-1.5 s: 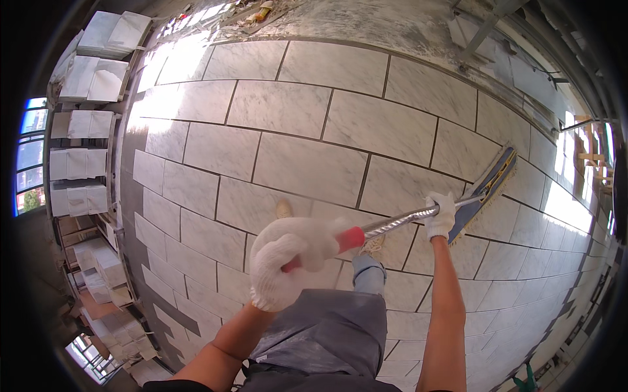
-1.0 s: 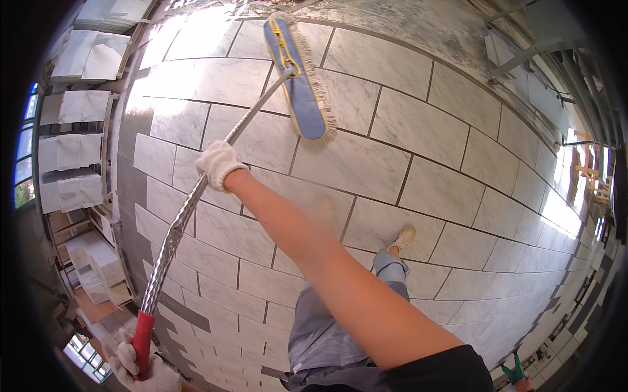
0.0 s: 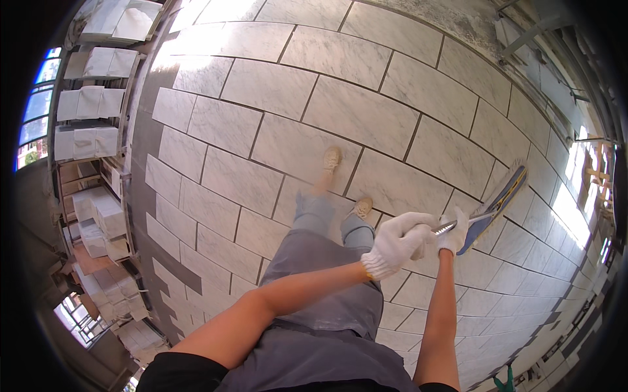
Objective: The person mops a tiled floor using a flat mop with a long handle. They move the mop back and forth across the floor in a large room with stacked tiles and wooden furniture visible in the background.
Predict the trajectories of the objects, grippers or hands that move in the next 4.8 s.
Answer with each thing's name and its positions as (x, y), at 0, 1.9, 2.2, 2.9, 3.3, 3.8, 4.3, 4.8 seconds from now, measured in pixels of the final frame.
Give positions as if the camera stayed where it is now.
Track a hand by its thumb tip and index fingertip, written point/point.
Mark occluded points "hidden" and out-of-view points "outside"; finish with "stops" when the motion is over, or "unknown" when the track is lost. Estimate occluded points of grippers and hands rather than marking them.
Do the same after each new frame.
blue flat mop with long metal handle: (449, 226) (233, 230) (303, 298) (190, 171) (142, 107) (112, 135) (140, 129) (131, 69)
left hand: (425, 229)/(434, 225) (52, 222)/(51, 211) (220, 302)/(235, 304) (114, 155)/(121, 155) (97, 169)/(99, 164) (77, 212)/(74, 211) (105, 210)/(110, 210) (107, 107)/(109, 104)
right hand: (444, 217)/(454, 211) (218, 206)/(219, 207) (342, 281)/(346, 277) (251, 175)/(251, 168) (167, 107)/(167, 109) (124, 150)/(123, 152) (146, 144)/(147, 144) (156, 66)/(155, 62)

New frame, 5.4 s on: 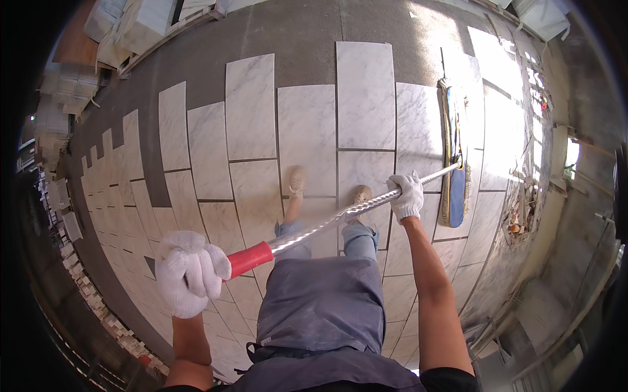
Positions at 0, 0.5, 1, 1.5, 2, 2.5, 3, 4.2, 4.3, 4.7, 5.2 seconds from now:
blue flat mop with long metal handle: (400, 191) (195, 139) (300, 266) (364, 330) (235, 267) (107, 184) (144, 255) (110, 230) (104, 227) (75, 223) (111, 259)
right hand: (390, 182)/(393, 181) (187, 156)/(185, 155) (313, 231)/(312, 225) (368, 312)/(373, 307) (279, 241)/(280, 236) (115, 195)/(113, 194) (169, 233)/(166, 226) (131, 227)/(131, 225) (118, 225)/(118, 223) (84, 228)/(84, 226) (110, 250)/(110, 249)

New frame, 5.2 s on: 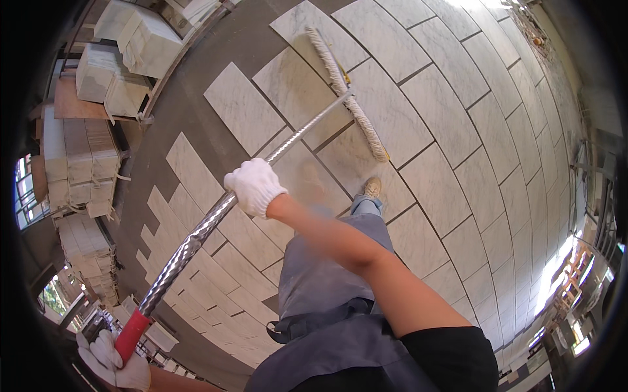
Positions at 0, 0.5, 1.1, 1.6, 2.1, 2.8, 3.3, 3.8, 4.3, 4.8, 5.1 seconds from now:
blue flat mop with long metal handle: (260, 169) (471, 236) (433, 225) (247, 129) (356, 220) (437, 340) (421, 319) (267, 283) (235, 288) (281, 261) (297, 283)
left hand: (95, 344)/(75, 337) (445, 220)/(453, 209) (348, 212)/(358, 196) unknown
right hand: (240, 193)/(240, 191) (446, 229)/(446, 224) (417, 209)/(419, 202) (212, 142)/(207, 138) (309, 209)/(310, 208) (432, 326)/(433, 325) (422, 299)/(426, 297) (263, 274)/(261, 271) (240, 292)/(241, 292) (300, 246)/(292, 247) (314, 259)/(305, 260)

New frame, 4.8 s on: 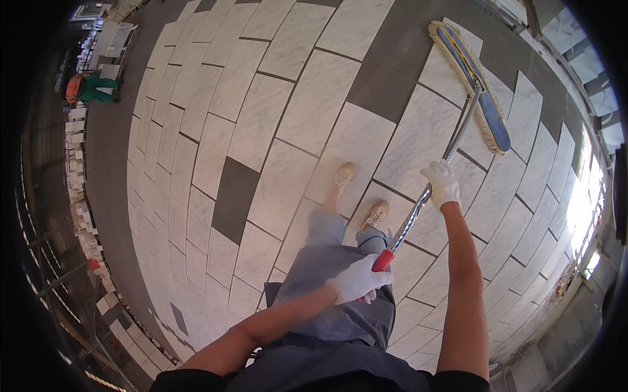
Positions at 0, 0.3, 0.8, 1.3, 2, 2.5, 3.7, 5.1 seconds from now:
blue flat mop with long metal handle: (440, 171) (416, 205) (284, 282) (262, 254) (289, 74) (280, 239) (226, 126) (184, 255)
left hand: (391, 275)/(381, 268) (344, 317)/(338, 303) (219, 365)/(218, 362) (239, 356)/(241, 359) (266, 130)/(269, 140) (265, 375)/(267, 378) (206, 233)/(215, 225) (165, 358)/(167, 359)
right hand: (430, 180)/(424, 171) (417, 202)/(409, 192) (272, 291)/(271, 288) (264, 268)/(264, 267) (311, 85)/(303, 82) (262, 286)/(262, 287) (263, 120)/(254, 119) (219, 246)/(217, 247)

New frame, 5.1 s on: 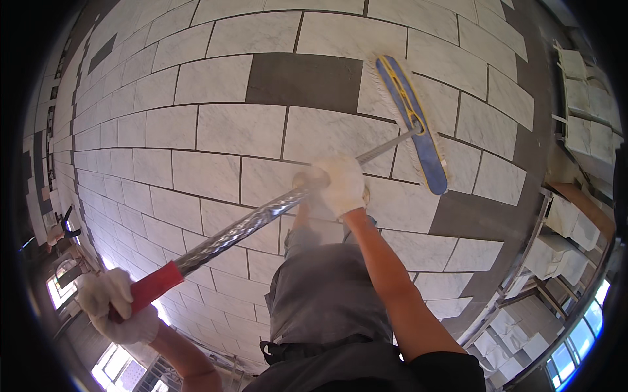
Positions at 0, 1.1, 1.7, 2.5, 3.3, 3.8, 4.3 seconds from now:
blue flat mop with long metal handle: (334, 174) (206, 213) (231, 287) (259, 310) (109, 239) (223, 326) (247, 342)
left hand: (99, 301)/(105, 306) (82, 305)/(78, 292) (93, 330)/(87, 315) (177, 315)/(182, 314) (64, 313)/(64, 308) (154, 317)/(160, 315) (195, 348)/(202, 348)
right hand: (323, 174)/(320, 170) (203, 217)/(202, 214) (233, 259)/(231, 256) (300, 284)/(303, 279) (113, 240)/(113, 239) (248, 303)/(250, 298) (272, 320)/(280, 317)

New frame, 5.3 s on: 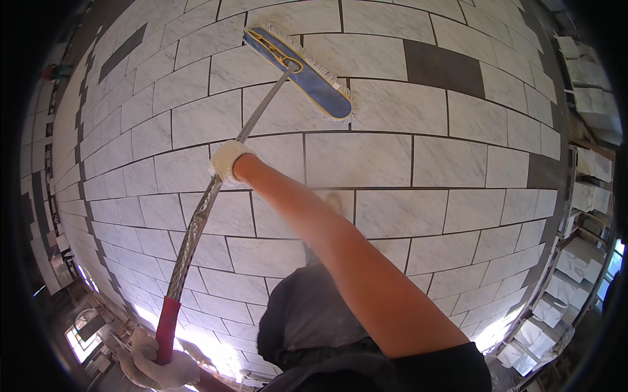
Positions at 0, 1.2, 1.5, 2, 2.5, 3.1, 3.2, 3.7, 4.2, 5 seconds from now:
blue flat mop with long metal handle: (231, 155) (287, 251) (255, 276) (445, 267) (279, 263) (276, 286) (322, 315) (321, 332) (232, 263) (110, 203)
left hand: (144, 338)/(127, 342) (216, 361)/(216, 357) (159, 349)/(156, 345) (403, 293)/(400, 283) (170, 282)/(168, 270) (178, 280)/(179, 272) (251, 317)/(253, 306) (249, 341)/(252, 330) (130, 253)/(133, 251) (45, 271)/(41, 272)
right hand: (228, 177)/(228, 175) (275, 268)/(276, 267) (249, 293)/(247, 292) (430, 265)/(431, 257) (267, 261)/(267, 259) (263, 279)/(265, 278) (314, 304)/(315, 302) (329, 316)/(332, 314) (255, 248)/(255, 243) (107, 207)/(106, 206)

